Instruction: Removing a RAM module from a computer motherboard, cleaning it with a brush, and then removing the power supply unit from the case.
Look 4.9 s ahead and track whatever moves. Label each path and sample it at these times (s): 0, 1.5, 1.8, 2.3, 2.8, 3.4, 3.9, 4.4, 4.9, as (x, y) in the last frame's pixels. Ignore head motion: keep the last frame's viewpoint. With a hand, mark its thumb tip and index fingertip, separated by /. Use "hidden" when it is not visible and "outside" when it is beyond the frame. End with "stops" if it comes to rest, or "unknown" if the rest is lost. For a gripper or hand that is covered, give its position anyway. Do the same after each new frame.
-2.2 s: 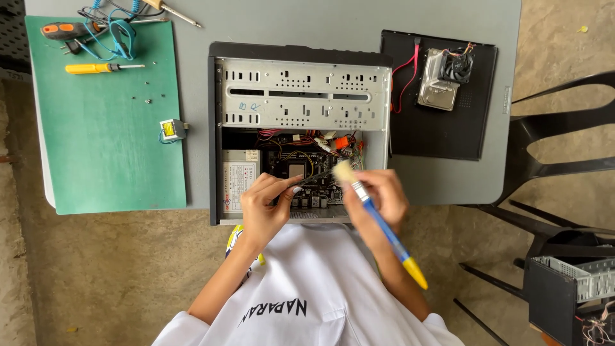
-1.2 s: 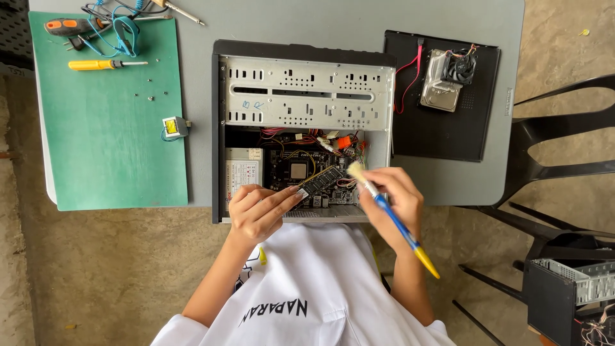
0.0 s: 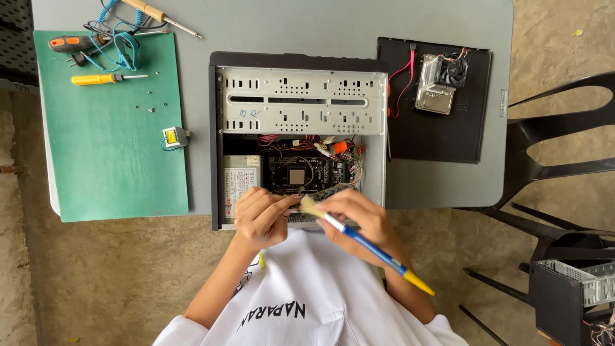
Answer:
black RAM module: (321, 195) (321, 185) (314, 180) (315, 176) (310, 176) (307, 172) (319, 183) (310, 176) (302, 173)
blue and yellow paintbrush: (367, 244) (364, 234) (383, 209) (390, 203) (384, 205) (386, 222) (391, 198) (375, 208) (354, 222)
left hand: (283, 200)/(297, 202) (294, 196)/(296, 188) (285, 188)/(291, 184) (284, 182)/(291, 179) (281, 183)/(286, 180) (278, 177)/(284, 177) (285, 186)/(291, 184) (280, 186)/(286, 183) (281, 184)/(286, 179)
right hand: (321, 220)/(316, 209) (317, 205)/(319, 197) (354, 173)/(352, 167) (364, 170)/(365, 160) (356, 174)/(355, 165) (344, 187)/(348, 178) (369, 169)/(370, 166) (351, 176)/(349, 169) (320, 191)/(317, 179)

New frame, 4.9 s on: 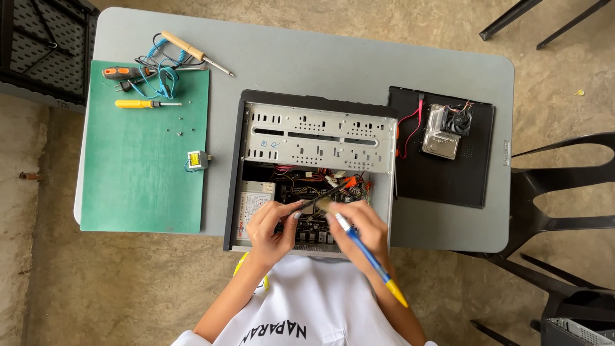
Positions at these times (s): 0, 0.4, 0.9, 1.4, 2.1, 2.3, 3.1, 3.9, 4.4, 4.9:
black RAM module: (316, 200) (314, 210) (335, 204) (329, 213) (320, 209) (319, 213) (323, 209) (327, 211) (325, 210) (322, 211)
blue and yellow paintbrush: (362, 249) (366, 256) (370, 250) (373, 253) (368, 242) (388, 254) (382, 236) (380, 261) (395, 255) (396, 246)
left hand: (296, 208)/(301, 204) (300, 213)/(305, 209) (303, 210)/(309, 207) (302, 209)/(308, 206) (301, 212)/(309, 210) (298, 214)/(305, 212) (306, 214)/(310, 212) (301, 214)/(306, 213) (300, 217)/(312, 219) (290, 216)/(307, 224)
right hand: (332, 217)/(330, 206) (329, 227)/(328, 215) (330, 221)/(330, 214) (331, 224)/(334, 215) (344, 209)/(341, 202) (350, 218)/(348, 208) (361, 209)/(357, 205) (335, 228)/(338, 220) (351, 221)/(352, 213) (355, 214)/(352, 207)

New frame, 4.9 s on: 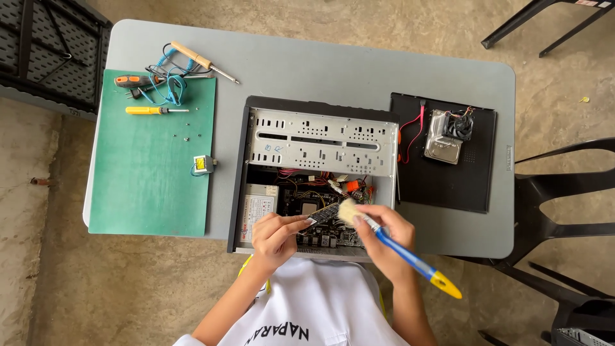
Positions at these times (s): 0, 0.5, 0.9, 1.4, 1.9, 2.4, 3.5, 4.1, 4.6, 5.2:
black RAM module: (325, 213) (324, 216) (329, 210) (329, 211) (322, 212) (349, 211) (456, 175) (464, 146) (464, 125) (463, 124)
blue and yellow paintbrush: (398, 248) (392, 254) (408, 249) (412, 241) (398, 235) (410, 207) (491, 188) (497, 154) (502, 132) (501, 138)
left hand: (293, 218)/(310, 226) (294, 219)/(314, 228) (295, 214)/(315, 223) (291, 224)/(311, 232) (282, 210)/(303, 216) (318, 201)/(322, 204) (278, 217)/(288, 208) stops
right hand: (357, 217)/(354, 210) (347, 225)/(343, 215) (367, 216)/(364, 205) (371, 210)/(367, 201) (375, 215)/(379, 227) (387, 213)/(381, 211) (477, 180)/(474, 183) (483, 147)/(480, 150) (487, 126)/(485, 130) (488, 131)/(483, 136)

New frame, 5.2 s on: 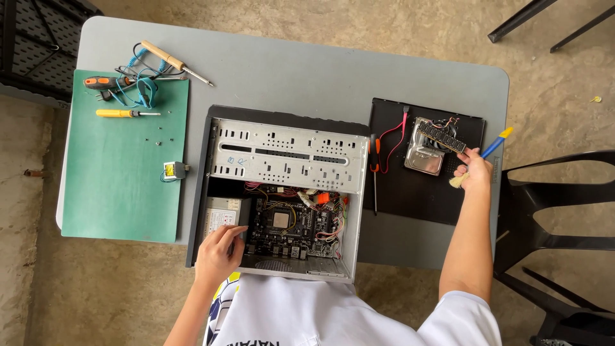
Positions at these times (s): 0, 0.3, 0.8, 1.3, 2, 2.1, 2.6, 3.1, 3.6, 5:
blue and yellow paintbrush: (482, 155) (509, 166) (523, 186) (401, 214) (352, 223) (350, 224) (357, 224) (340, 227) (393, 223) (363, 258)
left hand: (235, 236)/(245, 229) (235, 236)/(244, 229) (234, 236)/(242, 229) (234, 242)/(242, 237) (232, 244)/(241, 238) (230, 243)/(239, 237) (223, 239)/(230, 232) (245, 227)/(253, 220) (282, 228)/(283, 207) (278, 186)/(280, 188)
right hand: (469, 145)/(465, 151) (505, 159)/(490, 160) (523, 184)/(514, 179) (403, 197)/(386, 214) (356, 221)/(361, 221) (353, 220)/(361, 218) (354, 221)/(357, 218) (343, 224)/(346, 226) (388, 225)/(388, 226) (287, 238)/(292, 228)

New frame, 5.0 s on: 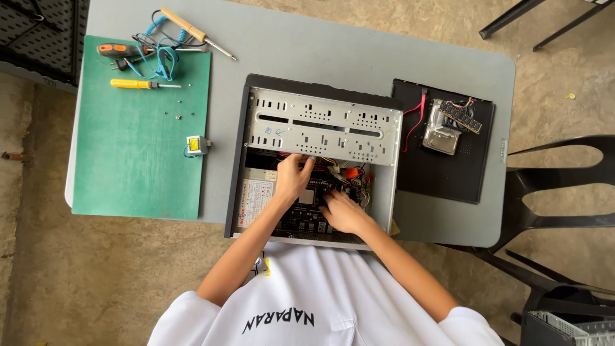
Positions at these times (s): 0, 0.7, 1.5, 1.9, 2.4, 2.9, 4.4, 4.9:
left hand: (311, 157)/(311, 160) (310, 155)/(312, 157) (308, 161)/(307, 146) (306, 164)/(306, 150) (306, 165)/(306, 148) (304, 162)/(298, 145) (295, 185)/(294, 160) (302, 199)/(301, 191)
right hand: (322, 207)/(324, 199) (331, 189)/(325, 175) (312, 170)/(308, 159) (307, 170)/(304, 157) (307, 167)/(305, 157) (310, 160)/(308, 152) (315, 176)/(313, 177) (316, 175)/(316, 180)

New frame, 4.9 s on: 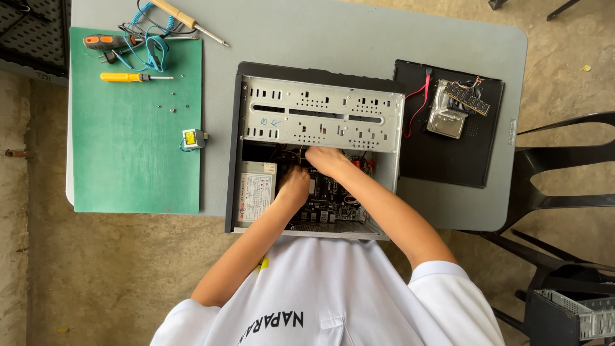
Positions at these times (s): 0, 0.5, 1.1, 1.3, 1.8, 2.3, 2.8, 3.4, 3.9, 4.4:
left hand: (303, 185)/(302, 178) (303, 191)/(301, 167) (300, 186)/(299, 173) (301, 185)/(299, 180) (302, 185)/(302, 187) stops
right hand: (316, 161)/(317, 166) (323, 164)/(318, 166) (323, 164)/(321, 169) (318, 163)/(316, 167) (310, 163)/(307, 169) (306, 160)/(304, 167) (307, 156)/(307, 165) (302, 158)/(302, 169) (310, 161)/(312, 173) (311, 159)/(311, 168)

